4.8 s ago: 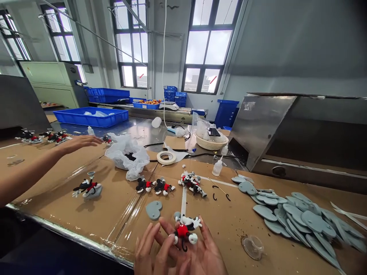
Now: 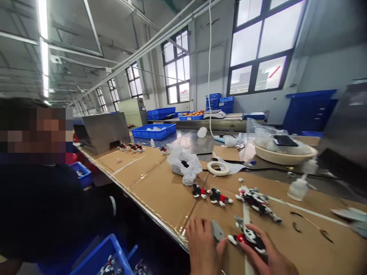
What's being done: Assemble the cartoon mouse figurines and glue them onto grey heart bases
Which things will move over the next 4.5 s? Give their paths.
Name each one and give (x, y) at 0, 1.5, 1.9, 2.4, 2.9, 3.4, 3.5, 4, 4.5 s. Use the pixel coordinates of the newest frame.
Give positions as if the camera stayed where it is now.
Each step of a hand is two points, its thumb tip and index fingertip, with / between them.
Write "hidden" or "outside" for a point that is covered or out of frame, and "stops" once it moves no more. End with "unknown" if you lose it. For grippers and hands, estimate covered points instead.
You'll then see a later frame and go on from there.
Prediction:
cartoon mouse figurine with red shorts: hidden (267, 253) (262, 256) (259, 256) (260, 253) (262, 255) (262, 255) (261, 255) (262, 259)
grey heart base: (217, 231) (247, 264) (245, 264) (245, 266) (249, 268) stops
left hand: (221, 240)/(211, 222) outside/(245, 255) outside/(244, 254) outside/(244, 255) outside/(246, 250) (252, 274)/(244, 248) outside/(243, 247) outside/(244, 263) (245, 265)/(249, 255)

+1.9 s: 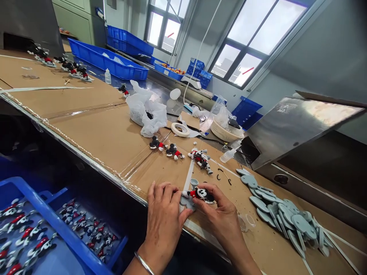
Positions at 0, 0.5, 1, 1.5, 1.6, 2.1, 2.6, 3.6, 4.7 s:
cartoon mouse figurine with red shorts: (198, 195) (197, 195) (198, 193) (198, 194) (198, 194) (197, 194) (196, 197) (196, 196) (192, 200)
grey heart base: (186, 202) (186, 203) (188, 204) (188, 204) (187, 204) (187, 204) (187, 203) (185, 202) (183, 209)
left hand: (188, 207)/(184, 194) (188, 208)/(184, 194) (185, 209)/(187, 191) (185, 206)/(187, 190) (186, 207)/(186, 189) (190, 210)/(182, 199) (183, 201)/(187, 194) (169, 195)/(187, 194) (192, 234)/(188, 211)
right hand: (195, 196)/(197, 187) (196, 197)/(194, 188) (194, 196)/(195, 186) (198, 199)/(197, 195) (197, 199)/(196, 196) (196, 200)/(193, 199) (197, 203)/(196, 206) (192, 205)/(196, 194) (179, 200)/(190, 193)

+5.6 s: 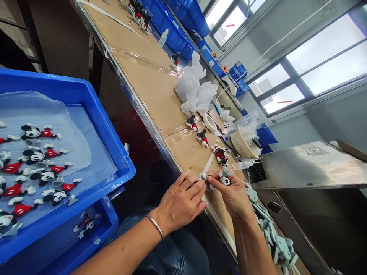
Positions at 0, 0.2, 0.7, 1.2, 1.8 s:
cartoon mouse figurine with red shorts: (219, 180) (219, 180) (218, 179) (216, 179) (228, 181)
grey heart base: (204, 183) (204, 183) (203, 181) (202, 179) (213, 182)
right hand: (208, 176)/(214, 177) (208, 176)/(213, 178) (208, 178)/(208, 175) (206, 177)/(206, 176) (216, 174)/(220, 171)

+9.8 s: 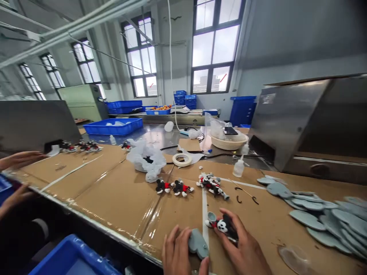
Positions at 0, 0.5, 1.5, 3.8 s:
cartoon mouse figurine with red shorts: (221, 225) (221, 226) (211, 221) (212, 224)
grey heart base: (198, 244) (194, 242) (184, 248) outside
left hand: (195, 253)/(190, 231) (193, 259)/(188, 230) (185, 263)/(179, 235) unknown
right hand: (220, 225)/(219, 211) (218, 224)/(220, 207) (211, 222)/(211, 209) outside

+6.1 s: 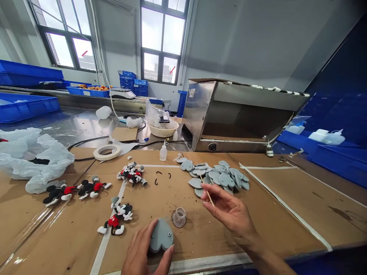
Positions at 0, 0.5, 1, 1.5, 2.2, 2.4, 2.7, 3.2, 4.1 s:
thin wooden glue stick: (207, 191) (206, 211) (198, 204) (196, 203) (193, 214) (190, 215) (188, 215) (188, 215) (196, 200)
left hand: (167, 240)/(158, 219) (170, 239)/(159, 217) (170, 243)/(158, 220) (173, 245)/(162, 221) stops
right hand: (204, 202)/(202, 187) (205, 209)/(205, 213) (196, 203)/(196, 205) (196, 200)/(197, 203) (193, 209)/(195, 216) (190, 210)/(193, 219) (187, 211)/(190, 222) (186, 213)/(188, 221) (196, 194)/(200, 199)

